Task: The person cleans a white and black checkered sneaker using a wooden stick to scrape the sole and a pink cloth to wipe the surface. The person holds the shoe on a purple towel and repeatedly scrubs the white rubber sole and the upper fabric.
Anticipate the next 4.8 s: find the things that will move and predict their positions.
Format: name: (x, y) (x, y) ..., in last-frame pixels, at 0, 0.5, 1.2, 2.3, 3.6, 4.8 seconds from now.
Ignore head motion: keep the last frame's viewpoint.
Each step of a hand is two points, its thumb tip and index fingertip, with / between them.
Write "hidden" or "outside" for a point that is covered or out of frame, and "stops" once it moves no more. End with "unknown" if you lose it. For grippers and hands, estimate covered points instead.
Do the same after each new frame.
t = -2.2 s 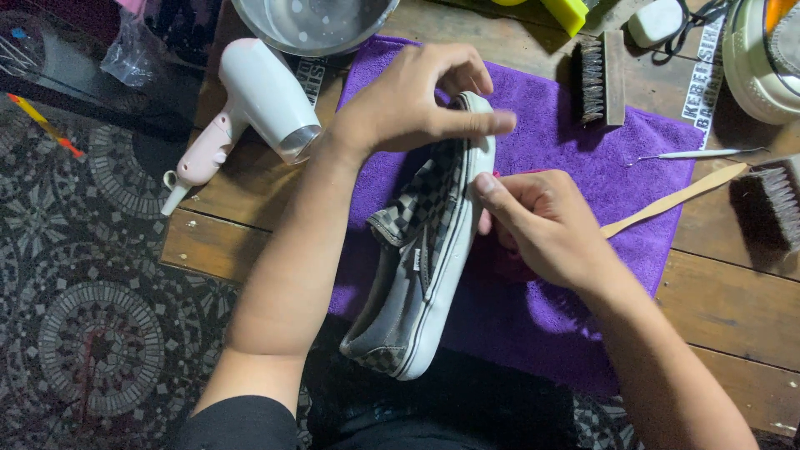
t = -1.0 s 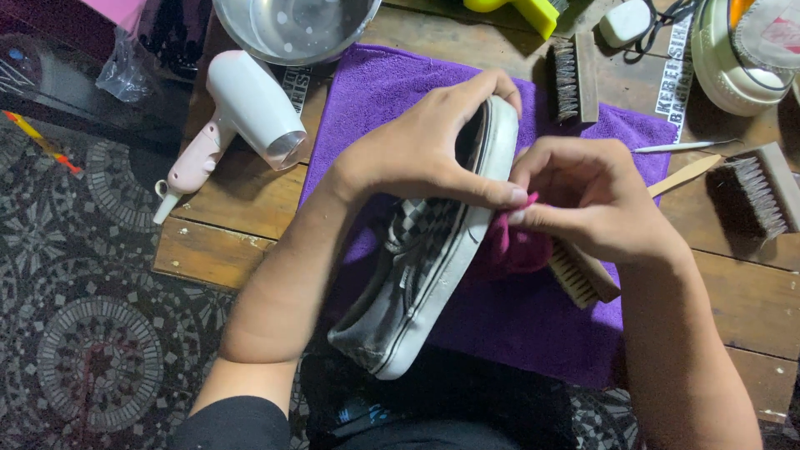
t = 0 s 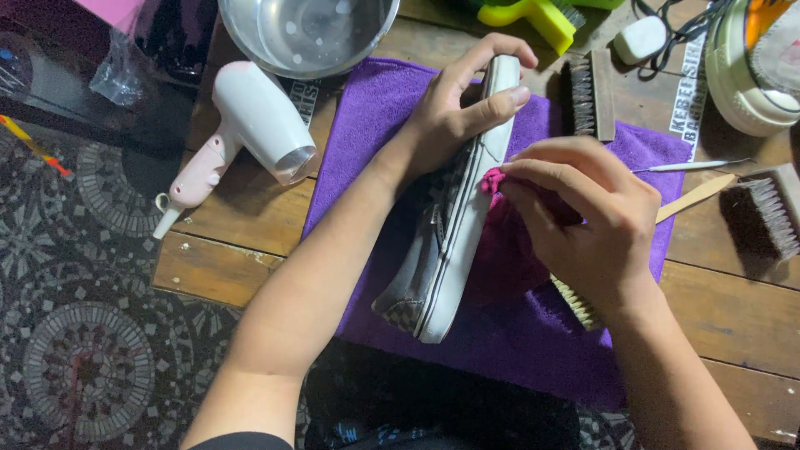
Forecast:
pink cloth: (510, 231) (498, 243) (496, 248) (493, 247) (508, 226) (516, 219)
left hand: (524, 98)/(531, 72) (514, 98)/(531, 73) (514, 98)/(531, 73) (512, 95)/(530, 67) (503, 97)/(529, 65) (493, 95)/(524, 62)
right hand: (508, 171)/(503, 171) (487, 178)/(496, 185) (490, 172)/(497, 175) (484, 171)/(481, 176) (467, 250)/(471, 243) (468, 272)/(448, 267)

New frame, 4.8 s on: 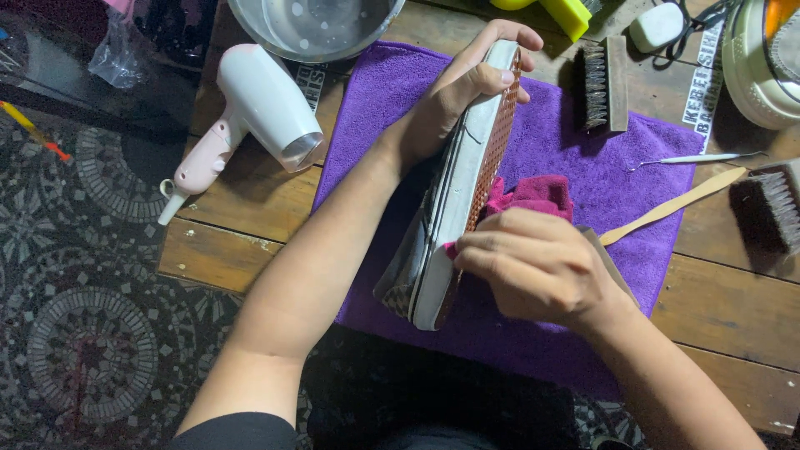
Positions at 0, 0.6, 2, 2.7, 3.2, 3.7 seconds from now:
pink cloth: (525, 210) (520, 214) (522, 218) (524, 199) (552, 223) (552, 223)
right hand: (478, 263)/(458, 257) (469, 281)/(448, 278) (469, 292)/(445, 290) (477, 239)/(460, 242) (643, 187)/(684, 140) (684, 234)/(637, 216)

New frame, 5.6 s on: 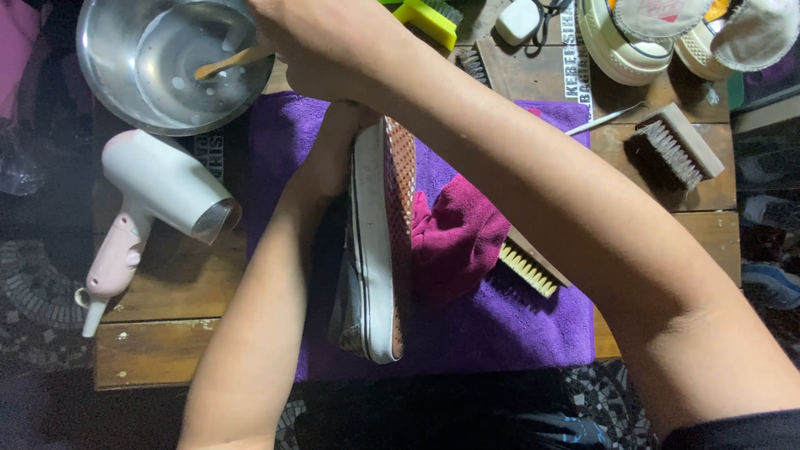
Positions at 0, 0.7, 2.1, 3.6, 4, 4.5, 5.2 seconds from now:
wooden toothbrush: (260, 53) (277, 24) (506, 142) (471, 204) (469, 218) (472, 203) (462, 220)
left hand: (373, 113)/(384, 106) (388, 107)/(419, 110) (387, 114)/(416, 66) (413, 122)/(433, 84) (416, 121)/(434, 85) (419, 119)/(433, 85) (425, 121)/(435, 91)
right hand: (311, 40)/(284, 27) (358, 41)/(350, 43) (513, 136)/(518, 160) (469, 208)/(489, 183) (465, 232)/(480, 213) (468, 213)/(482, 194) (440, 255)/(500, 203)

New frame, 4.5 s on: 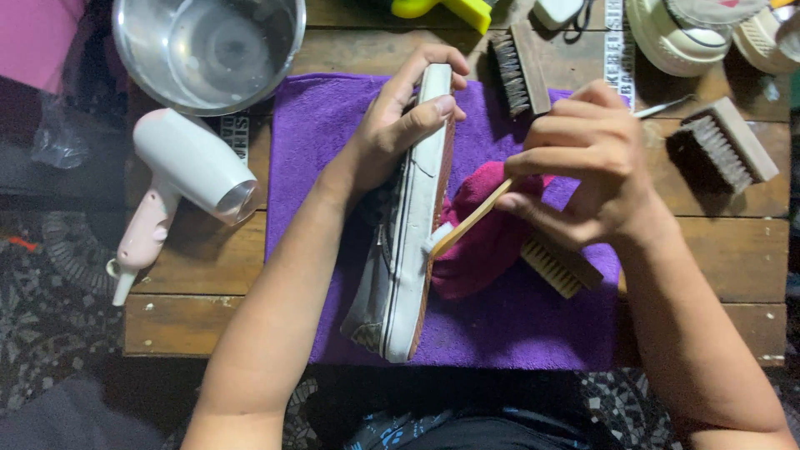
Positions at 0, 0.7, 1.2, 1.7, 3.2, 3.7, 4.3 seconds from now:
wooden toothbrush: (495, 196) (484, 215) (489, 196) (501, 164) (487, 190) (487, 220) (494, 210)
right hand: (491, 207)/(507, 188) (459, 249)/(525, 198) (459, 235)/(525, 194) (461, 205)/(531, 177) (461, 205)/(524, 181) (453, 243)/(524, 201) (458, 240)/(531, 190)

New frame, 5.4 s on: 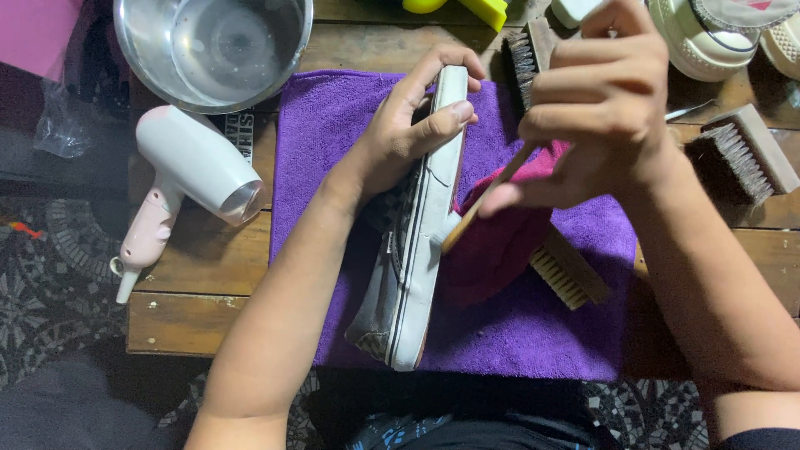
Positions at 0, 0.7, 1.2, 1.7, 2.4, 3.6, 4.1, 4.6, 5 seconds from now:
wooden toothbrush: (508, 172) (479, 216) (463, 245) (478, 221) (497, 192) (477, 232) (481, 223) (485, 221) (514, 157)
right hand: (474, 237)/(539, 155) (458, 258)/(528, 182) (444, 277)/(513, 206) (452, 267)/(523, 197) (463, 250)/(537, 184) (456, 260)/(519, 198) (455, 253)/(528, 196) (456, 251)/(536, 191) (472, 216)/(544, 160)

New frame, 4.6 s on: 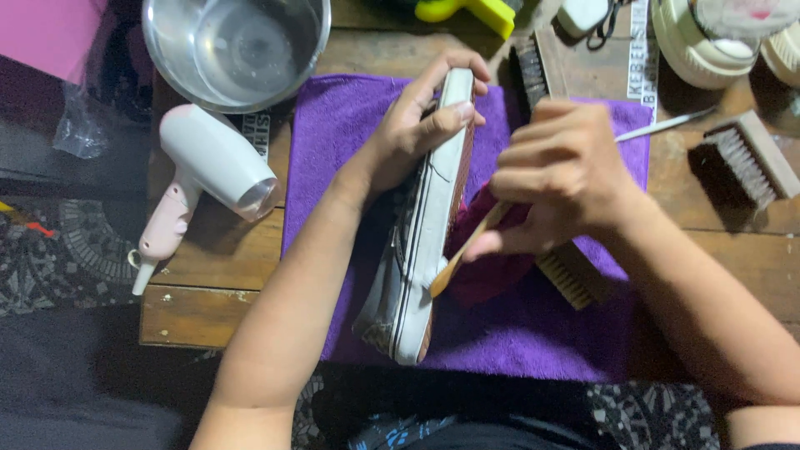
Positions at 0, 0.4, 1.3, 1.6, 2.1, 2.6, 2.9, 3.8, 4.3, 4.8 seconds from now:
pink cloth: (494, 246) (494, 246) (494, 246) (494, 246) (494, 246) (494, 246) (494, 246) (494, 246) (510, 231) (470, 264)
wooden toothbrush: (492, 217) (521, 156) (489, 211) (488, 211) (499, 194) (523, 156) (520, 164) (578, 197) stops
right hand: (464, 245)/(542, 189) (479, 212)/(550, 159) (458, 247)/(527, 194) (468, 233)/(543, 176) (463, 233)/(545, 180) (478, 213)/(553, 159) (479, 214)/(562, 168) (590, 150)/(592, 141) (567, 126)/(583, 137) (458, 172)/(456, 178)

